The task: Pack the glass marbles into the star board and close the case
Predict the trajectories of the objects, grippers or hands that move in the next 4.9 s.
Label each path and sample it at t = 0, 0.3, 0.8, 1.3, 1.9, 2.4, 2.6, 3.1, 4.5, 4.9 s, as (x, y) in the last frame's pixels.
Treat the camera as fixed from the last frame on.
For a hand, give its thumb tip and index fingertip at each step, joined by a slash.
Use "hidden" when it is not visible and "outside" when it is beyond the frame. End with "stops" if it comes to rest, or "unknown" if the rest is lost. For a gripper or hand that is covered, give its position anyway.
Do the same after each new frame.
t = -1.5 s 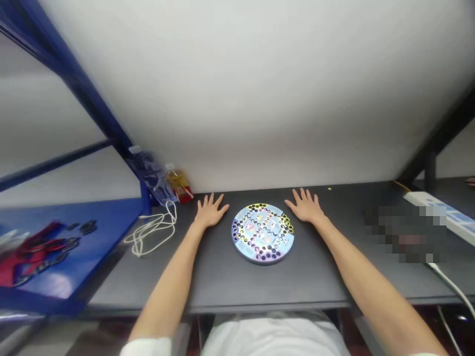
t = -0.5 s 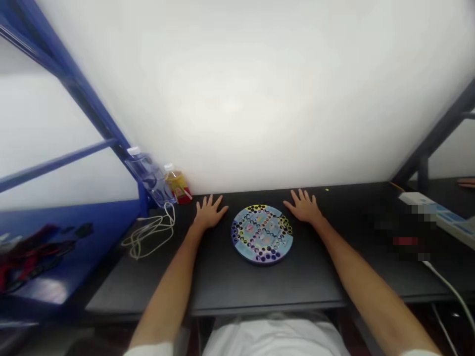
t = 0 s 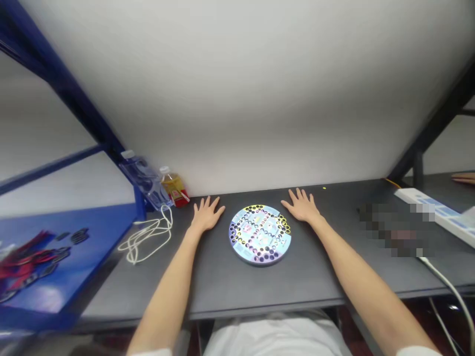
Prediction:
round game case lid: (260, 233) (260, 233) (250, 236) (248, 236) (246, 228) (297, 219) (311, 216) (301, 223) stops
left hand: (224, 208)/(219, 198) (223, 208)/(218, 199) (236, 212)/(235, 212) (232, 210)/(231, 208) (223, 202)/(227, 210) (230, 211)/(230, 212) stops

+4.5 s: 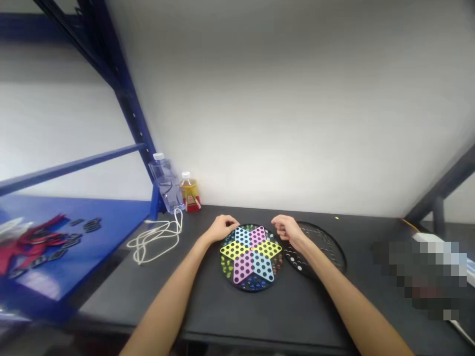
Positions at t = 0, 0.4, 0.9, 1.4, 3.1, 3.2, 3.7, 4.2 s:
handful of whitish glass marbles: (270, 234) hidden hidden hidden hidden hidden (280, 217) hidden
right hand: (276, 222)/(273, 224) (275, 233)/(273, 232) (271, 231)/(271, 232) (270, 230)/(270, 235) unknown

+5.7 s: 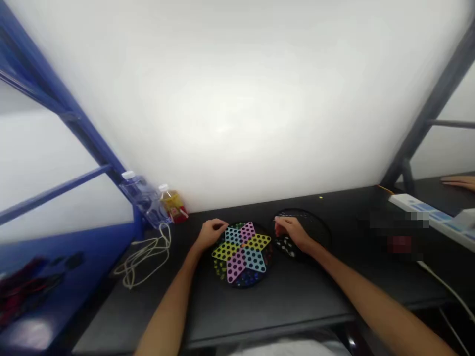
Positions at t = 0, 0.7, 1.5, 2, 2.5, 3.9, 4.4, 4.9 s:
handful of whitish glass marbles: (281, 235) (282, 252) stops
handful of red-orange glass marbles: (268, 253) (268, 253) (268, 253) (268, 253) (268, 253) (268, 253) (268, 253) (267, 244)
right hand: (277, 218)/(278, 230) (279, 214)/(276, 225) (301, 259)/(301, 251) (297, 250)/(296, 248) (289, 238)/(290, 240) (265, 238)/(264, 240) (259, 219)/(261, 224) (260, 225)/(260, 229)

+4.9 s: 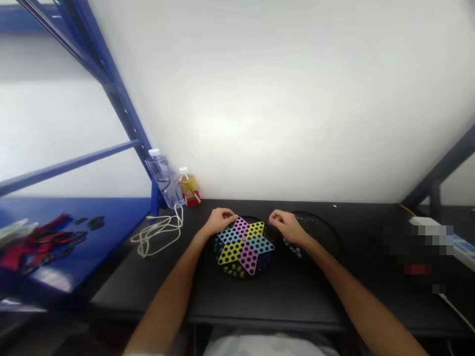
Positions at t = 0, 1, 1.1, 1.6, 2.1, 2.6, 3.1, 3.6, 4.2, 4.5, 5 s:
handful of red-orange glass marbles: (276, 240) (276, 221) (277, 223) (281, 218) (285, 213) (283, 213) (281, 213) (287, 213) (294, 212) (294, 220) (289, 228)
right hand: (271, 220)/(271, 224) (272, 214)/(272, 221) (276, 208)/(275, 218) (267, 232)/(265, 234) (289, 204)/(284, 209) (267, 229)/(265, 231) (282, 208)/(275, 211) (267, 233)/(264, 235) (296, 205)/(292, 208) (291, 206)/(295, 215) (285, 209)/(288, 220)

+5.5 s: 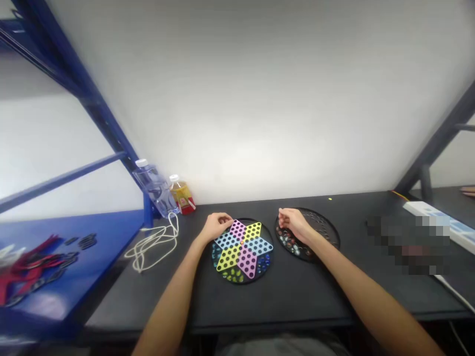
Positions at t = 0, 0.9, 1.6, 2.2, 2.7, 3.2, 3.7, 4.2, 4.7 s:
handful of dark blue glass marbles: (263, 264) (263, 264) (263, 264) (263, 264) (263, 264) (263, 264) (263, 264) (269, 243) (275, 221)
left hand: (233, 221)/(233, 222) (233, 222)/(233, 222) (233, 222)/(233, 222) (231, 220)/(232, 223) (215, 232)/(224, 220) (230, 219)/(233, 219) stops
right hand: (279, 209)/(281, 217) (312, 259)/(310, 257) (287, 222)/(290, 226) (288, 219)/(291, 227) (289, 216)/(291, 223) (265, 232)/(266, 233) (268, 219)/(270, 222) (267, 233)/(264, 232) (272, 209)/(268, 217)

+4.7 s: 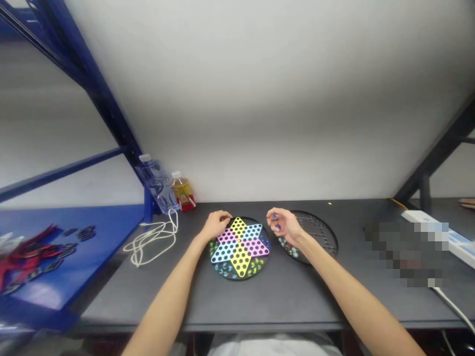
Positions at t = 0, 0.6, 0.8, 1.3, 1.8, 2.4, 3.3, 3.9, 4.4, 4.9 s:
handful of dark blue glass marbles: (276, 222) (282, 217) (284, 215) (284, 216) (283, 218) hidden hidden (293, 206) (293, 220) (289, 231)
right hand: (273, 210)/(269, 218) (267, 223)/(270, 229) (282, 205)/(283, 217) (262, 237)/(263, 239) (279, 207)/(279, 219) (266, 239)/(267, 240) (265, 240)/(262, 242) (293, 203)/(289, 205) (288, 208)/(294, 217) (286, 209)/(287, 219)

